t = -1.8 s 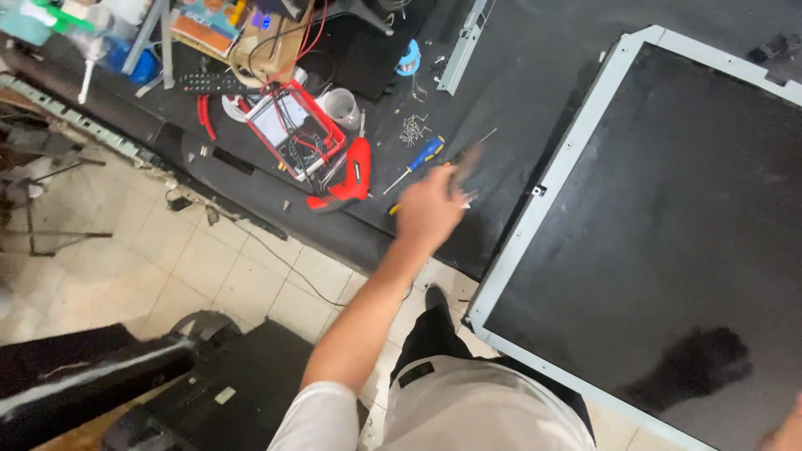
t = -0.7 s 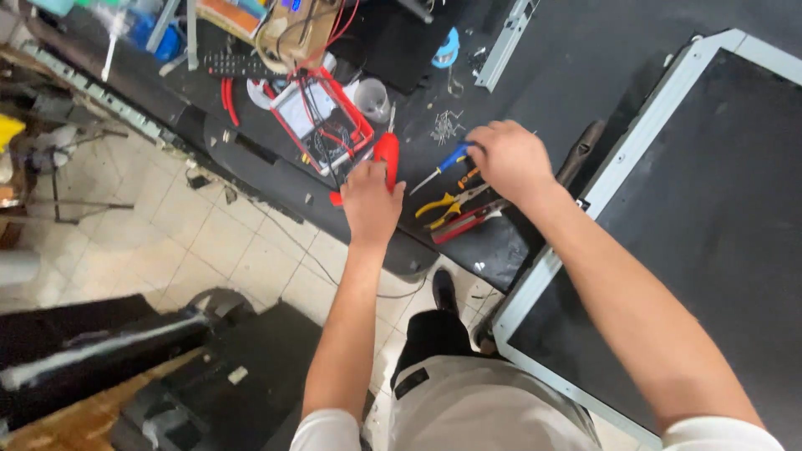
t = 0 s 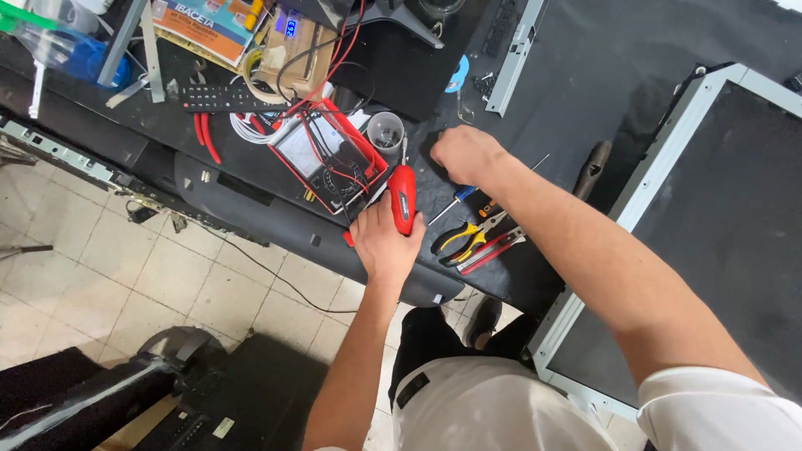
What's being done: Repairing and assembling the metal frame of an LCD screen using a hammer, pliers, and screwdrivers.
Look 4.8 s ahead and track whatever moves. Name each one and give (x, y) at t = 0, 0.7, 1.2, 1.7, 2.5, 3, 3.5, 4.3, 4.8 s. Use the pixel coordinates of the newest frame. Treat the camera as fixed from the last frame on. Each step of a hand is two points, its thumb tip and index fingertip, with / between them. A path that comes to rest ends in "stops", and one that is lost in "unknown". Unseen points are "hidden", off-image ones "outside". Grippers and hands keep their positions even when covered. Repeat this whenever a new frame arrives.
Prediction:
red cordless screwdriver: (401, 204) (401, 205) (404, 204) (465, 319) outside outside outside (580, 442) (578, 412)
small bunch of screws: (510, 156) (541, 151) (564, 181) (580, 266) (606, 401) (585, 418) (582, 422) (566, 399) (561, 394)
left hand: (418, 218)/(390, 194) (414, 218)/(387, 195) (415, 225)/(386, 192) (427, 312)/(434, 290) outside outside outside outside/(546, 421) (566, 432)/(551, 420)
right hand: (451, 165)/(447, 165) (536, 146)/(536, 144) (558, 176)/(553, 176) (582, 274)/(567, 263) (581, 356)/(567, 356) (559, 367)/(548, 368) (554, 375)/(543, 379) (541, 365)/(528, 363) (537, 361)/(523, 358)

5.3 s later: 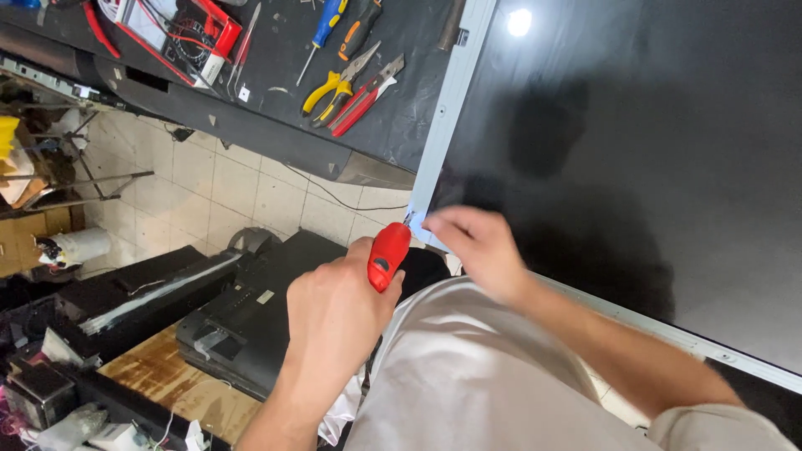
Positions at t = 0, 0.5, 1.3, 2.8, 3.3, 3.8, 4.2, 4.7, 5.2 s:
red cordless screwdriver: (387, 256) (394, 252) (404, 259) (404, 260) (407, 259) (416, 269) (418, 274) (392, 291) (376, 282)
left hand: (396, 276)/(369, 268) (402, 285)/(373, 254) (412, 278)/(383, 272) (413, 278)/(384, 264) (413, 277)/(386, 265) (420, 290)/(386, 250) (418, 308)/(376, 256) (387, 313)/(361, 267) (365, 295)/(344, 261)
right hand: (436, 214)/(427, 221) (416, 209)/(405, 167) (417, 215)/(424, 173) (420, 215)/(424, 174) (421, 215)/(426, 174) (418, 202)/(442, 160) (432, 196)/(448, 159) (417, 198)/(422, 180) (426, 180)/(432, 162)

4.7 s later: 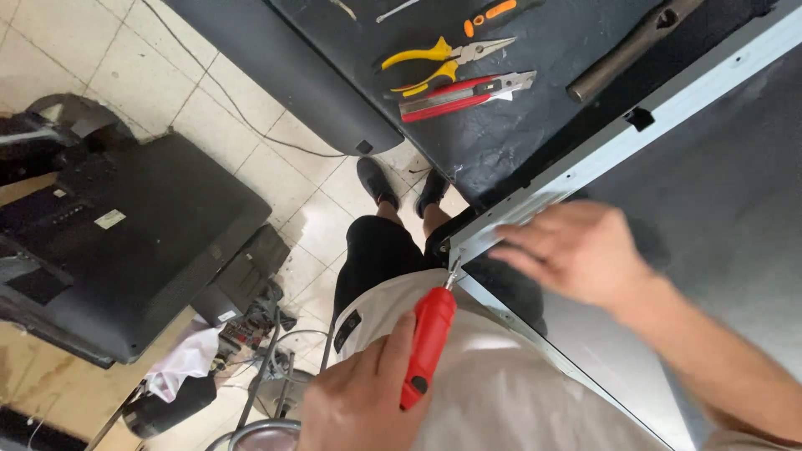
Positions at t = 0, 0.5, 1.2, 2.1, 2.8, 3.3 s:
red cordless screwdriver: (427, 345) (411, 331) (478, 286) (465, 213) (466, 142) (487, 169)
LCD screen with metal frame: (714, 276) (714, 276) (714, 276) (717, 234) (657, 229) (702, 193)
left hand: (418, 370)/(408, 317) (399, 346)/(392, 306) (480, 302)/(479, 254) (472, 235)/(449, 182) (452, 163)/(475, 137) (527, 239)/(507, 196)
right hand: (495, 255)/(502, 235) (509, 238)/(518, 218) (619, 180)/(622, 160) (577, 193)/(585, 144) (566, 218)/(565, 173) (659, 156)/(698, 86)

